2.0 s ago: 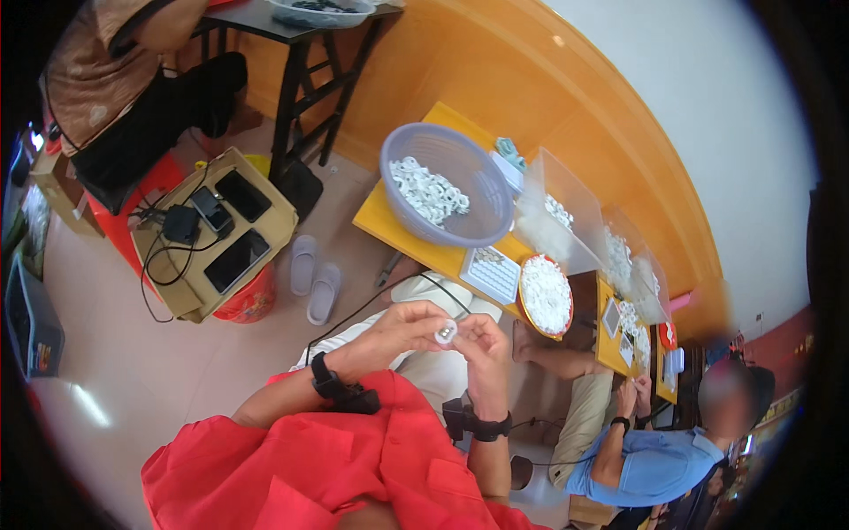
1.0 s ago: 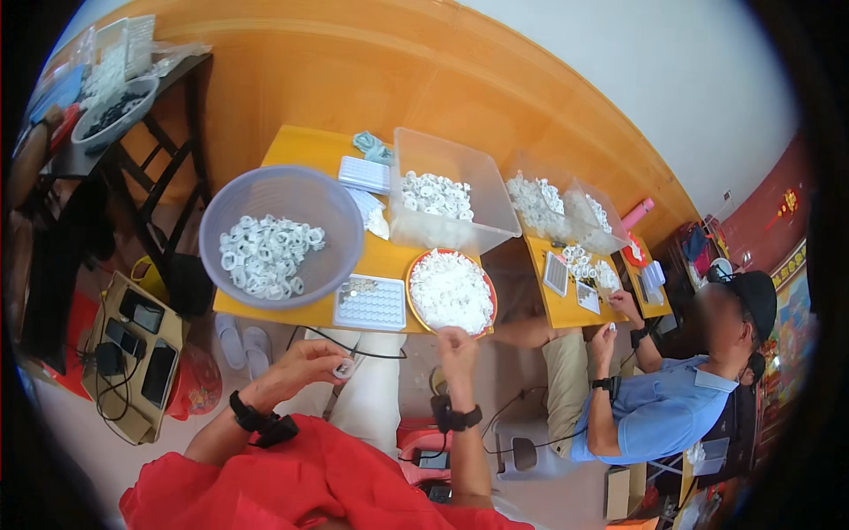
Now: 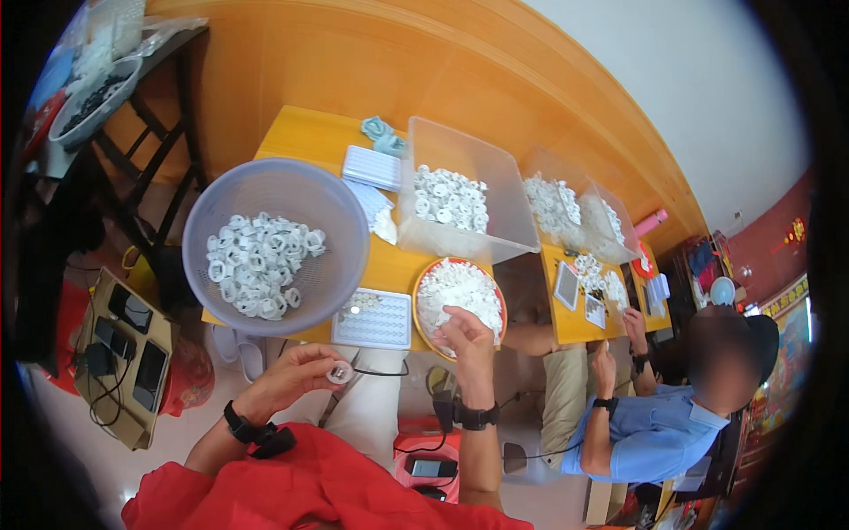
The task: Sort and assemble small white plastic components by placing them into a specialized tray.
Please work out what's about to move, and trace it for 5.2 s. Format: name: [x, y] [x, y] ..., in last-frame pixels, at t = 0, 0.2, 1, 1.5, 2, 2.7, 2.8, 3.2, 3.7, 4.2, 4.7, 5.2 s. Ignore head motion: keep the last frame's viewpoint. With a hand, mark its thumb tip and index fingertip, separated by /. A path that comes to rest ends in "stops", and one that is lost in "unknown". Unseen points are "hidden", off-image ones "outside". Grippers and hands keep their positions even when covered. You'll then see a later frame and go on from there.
small white plastic insert: [444, 317] [396, 332] [346, 355] [345, 359] hidden hidden hidden hidden hidden hidden hidden hidden
left hand: [330, 362]/[343, 361] [336, 348]/[349, 345] [332, 354]/[342, 349] [336, 358]/[345, 352] stops
right hand: [449, 324]/[447, 310] [403, 332]/[401, 323] [353, 369]/[352, 360] [353, 368]/[353, 358] [354, 367]/[354, 361] [357, 367]/[358, 360] [357, 367]/[357, 361] stops

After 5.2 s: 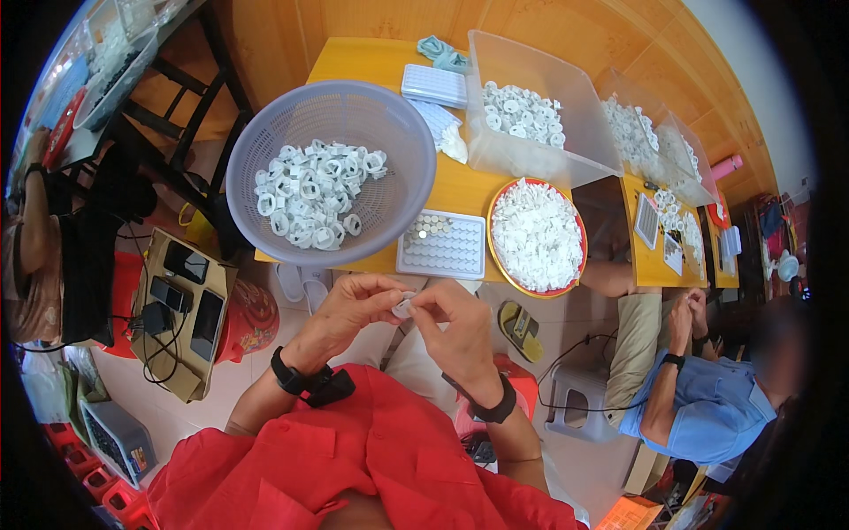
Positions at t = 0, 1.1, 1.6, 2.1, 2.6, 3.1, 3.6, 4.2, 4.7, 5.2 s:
left hand: [396, 294]/[408, 292] [401, 304]/[416, 295] [394, 301]/[410, 290] [393, 301]/[408, 290] [393, 304]/[407, 290] [394, 304]/[409, 292] [402, 309]/[408, 298] [398, 305]/[402, 298] [394, 303]/[401, 293] [393, 319]/[404, 302]

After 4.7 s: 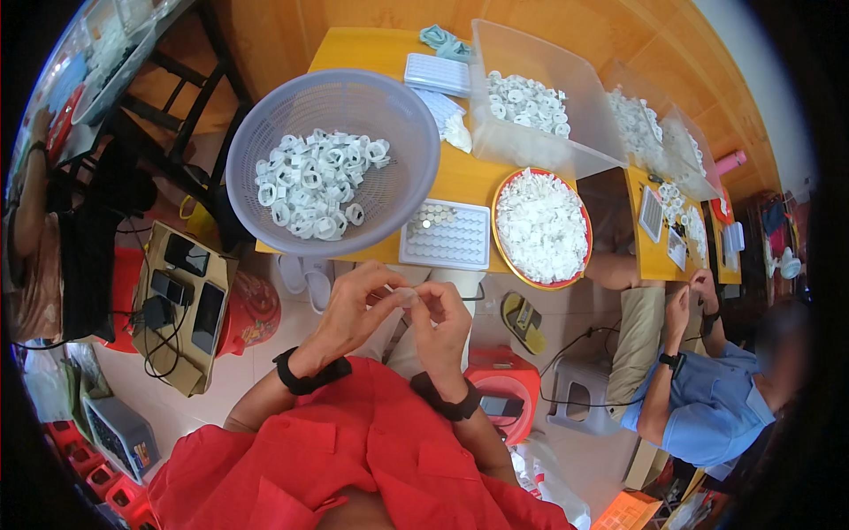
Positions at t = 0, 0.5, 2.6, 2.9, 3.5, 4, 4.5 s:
white plastic ring housing: hidden hidden [362, 214] [372, 227] [390, 231] [417, 283] [410, 289]
left hand: [396, 294]/[402, 284] [394, 310]/[406, 293] [342, 276]/[344, 249] [341, 275]/[346, 249] [335, 272]/[341, 245] [409, 300]/[414, 263] [397, 286]/[413, 276]
right hand: [413, 297]/[415, 293] [416, 301]/[415, 293] [371, 216]/[360, 207] [375, 218]/[368, 217] [397, 230]/[391, 215] [432, 281]/[434, 277] [476, 279]/[477, 275]

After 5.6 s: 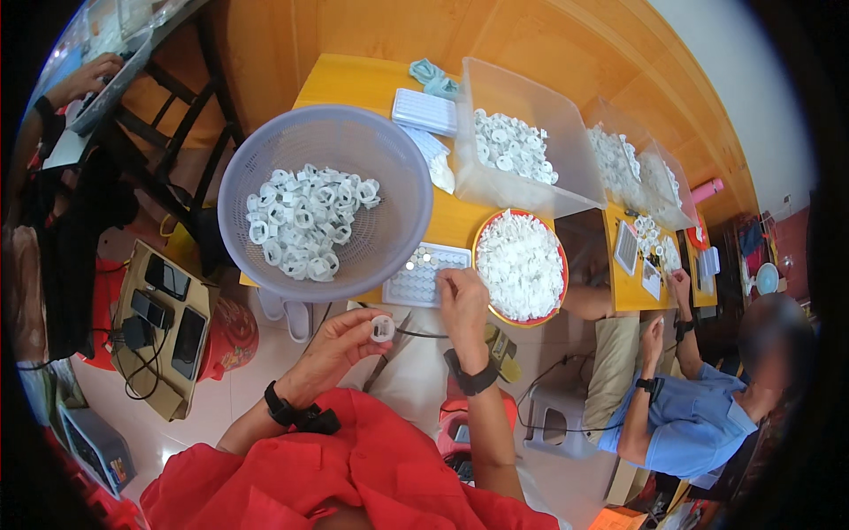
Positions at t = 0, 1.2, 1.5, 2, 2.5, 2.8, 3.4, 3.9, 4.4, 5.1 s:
small silver button cell: hidden hidden hidden hidden hidden hidden hidden [426, 277] [387, 337] hidden
left hand: [369, 325]/[386, 316] [368, 327]/[386, 319] [368, 332]/[388, 324] [377, 330]/[394, 323] [384, 336]/[396, 328] [376, 330]/[391, 326] [372, 329]/[391, 323] [367, 328]/[384, 322] [376, 332]/[392, 328] [379, 331]/[391, 325]
right hand: [446, 280]/[443, 277] [451, 291]/[450, 283] [453, 294]/[450, 284] [404, 343]/[400, 336] [401, 343]/[399, 339] [399, 345]/[395, 335] [444, 267]/[444, 258] [433, 282]/[432, 275] [401, 341]/[402, 337] [394, 342]/[392, 339]

